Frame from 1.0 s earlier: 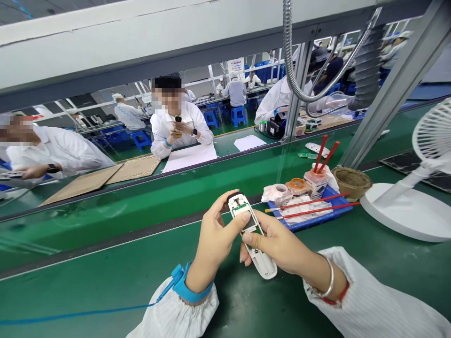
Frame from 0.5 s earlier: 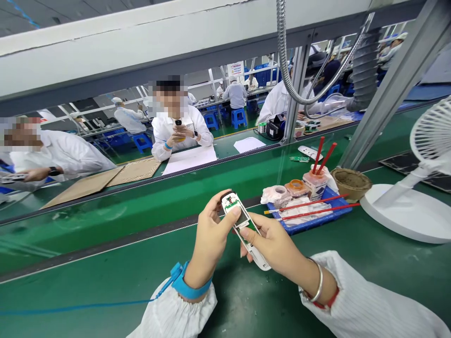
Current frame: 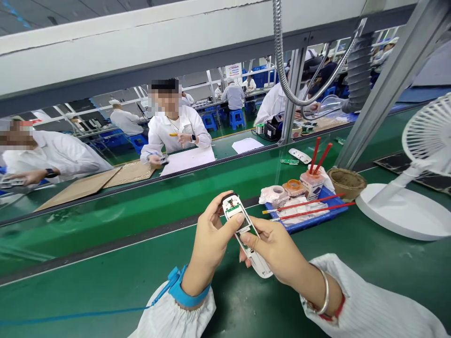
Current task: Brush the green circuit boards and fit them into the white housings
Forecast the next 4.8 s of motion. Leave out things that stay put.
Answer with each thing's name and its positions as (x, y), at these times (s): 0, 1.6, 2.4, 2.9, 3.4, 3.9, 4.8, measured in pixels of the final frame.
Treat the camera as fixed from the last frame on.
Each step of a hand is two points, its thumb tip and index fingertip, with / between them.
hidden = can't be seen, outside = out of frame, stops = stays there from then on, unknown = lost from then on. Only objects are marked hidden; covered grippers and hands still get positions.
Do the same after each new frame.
white housing with green circuit board: (247, 236) (187, 193) stops
white housing with green circuit board: (300, 156) (278, 162) (243, 184) (222, 247) (217, 254) (222, 254) (220, 186)
long red brush: (313, 211) (344, 203) (428, 211) hidden (419, 274) hidden (387, 207)
left hand: (241, 212)/(233, 193) (271, 161)/(279, 157) (239, 177)/(236, 177) (228, 210)/(227, 204) (227, 210)/(227, 203) (229, 212)/(229, 206) (220, 175)/(221, 177)
right hand: (237, 231)/(232, 229) (316, 217)/(307, 219) (350, 208)/(344, 207) (300, 225)/(298, 228) (298, 226)/(293, 228) (311, 229)/(308, 236) (323, 202)/(318, 209)

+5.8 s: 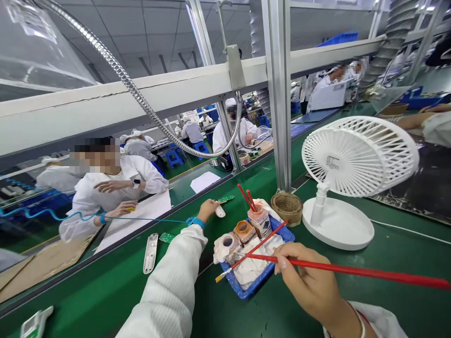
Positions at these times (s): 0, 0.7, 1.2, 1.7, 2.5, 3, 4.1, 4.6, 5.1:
white housing with green circuit board: (218, 209) outside hidden hidden hidden hidden outside (177, 238) (118, 289)
long red brush: (345, 269) (319, 276) (317, 281) (317, 283) outside outside (296, 300) (305, 278) (297, 282)
left hand: (218, 199)/(218, 201) (166, 250)/(163, 243) (154, 270)/(155, 254) (156, 274)/(158, 256) outside/(159, 320) outside (125, 324)/(149, 289) (168, 214)/(178, 212) (83, 307)/(124, 333)
right hand: (281, 256)/(279, 266) (271, 274)/(269, 281) (269, 279)/(268, 285) (269, 280)/(266, 286) outside outside (261, 292)/(255, 296) (266, 268)/(263, 274) (271, 273)/(266, 272)

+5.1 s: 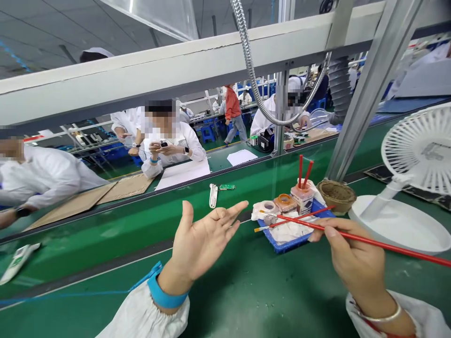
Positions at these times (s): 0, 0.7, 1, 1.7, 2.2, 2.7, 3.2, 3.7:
long red brush: (356, 238) (360, 247) (361, 246) (290, 270) (320, 277) (321, 277) (300, 285) (311, 262)
left hand: (189, 199)/(224, 217) (207, 223)/(219, 260) (214, 220)/(218, 248) (246, 238)/(246, 249) (234, 228)/(235, 239) (234, 235)/(237, 244) (249, 247)/(251, 254) (236, 244)/(241, 248)
right hand: (325, 227)/(320, 225) (323, 234)/(318, 234) (327, 233)/(322, 231) (252, 258)/(258, 273) (264, 250)/(297, 278) (287, 240)/(309, 257) (260, 248)/(281, 263) (278, 227)/(296, 237)

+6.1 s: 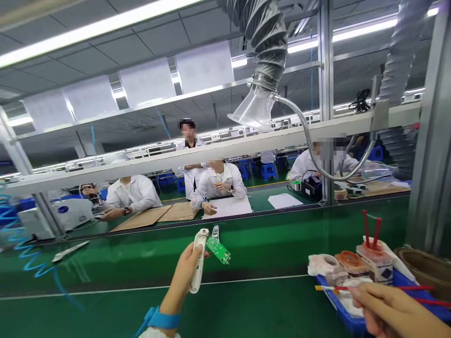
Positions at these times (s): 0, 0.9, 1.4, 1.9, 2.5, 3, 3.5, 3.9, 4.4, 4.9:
white housing with green circuit board: (198, 260) (248, 273) (246, 274) (272, 302) (290, 314) (288, 310) outside outside outside (334, 312)
long red brush: (409, 300) (397, 286) (393, 286) (415, 297) stops
left hand: (203, 243)/(205, 247) (248, 246)/(252, 250) (247, 247)/(250, 247) (276, 270)/(277, 272) (284, 296)/(281, 271) (280, 310)/(299, 285) (288, 334)/(311, 308) outside/(312, 305) (312, 325)/(320, 320) (314, 297)/(334, 289)
right hand: (343, 287)/(359, 316) (343, 266)/(349, 299) (342, 269)/(341, 289) (316, 269)/(295, 271) outside/(306, 312) outside/(302, 300) outside/(303, 309) (308, 324)/(310, 323) (309, 323)/(315, 313) (320, 297)/(323, 281)

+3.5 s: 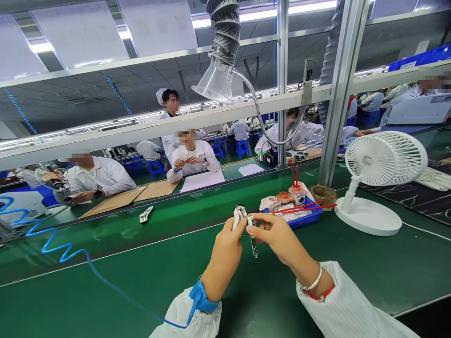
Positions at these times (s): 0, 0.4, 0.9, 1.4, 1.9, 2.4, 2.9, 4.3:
white housing with green circuit board: (240, 223) (242, 227) (246, 240) (259, 219) (269, 206) (271, 206) (276, 210) (321, 214)
left hand: (237, 231)/(250, 216) (244, 238)/(251, 215) (250, 223)/(256, 222) (256, 215)/(267, 209) (266, 193)/(254, 189) (269, 194)/(258, 189) (279, 199)/(267, 195) (324, 197)/(307, 191)
right hand: (246, 227)/(245, 216) (244, 218)/(248, 221) (248, 222)/(253, 219) (258, 213)/(261, 205) (268, 197)/(271, 189) (268, 199)/(270, 190) (276, 205)/(272, 194) (319, 206)/(311, 208)

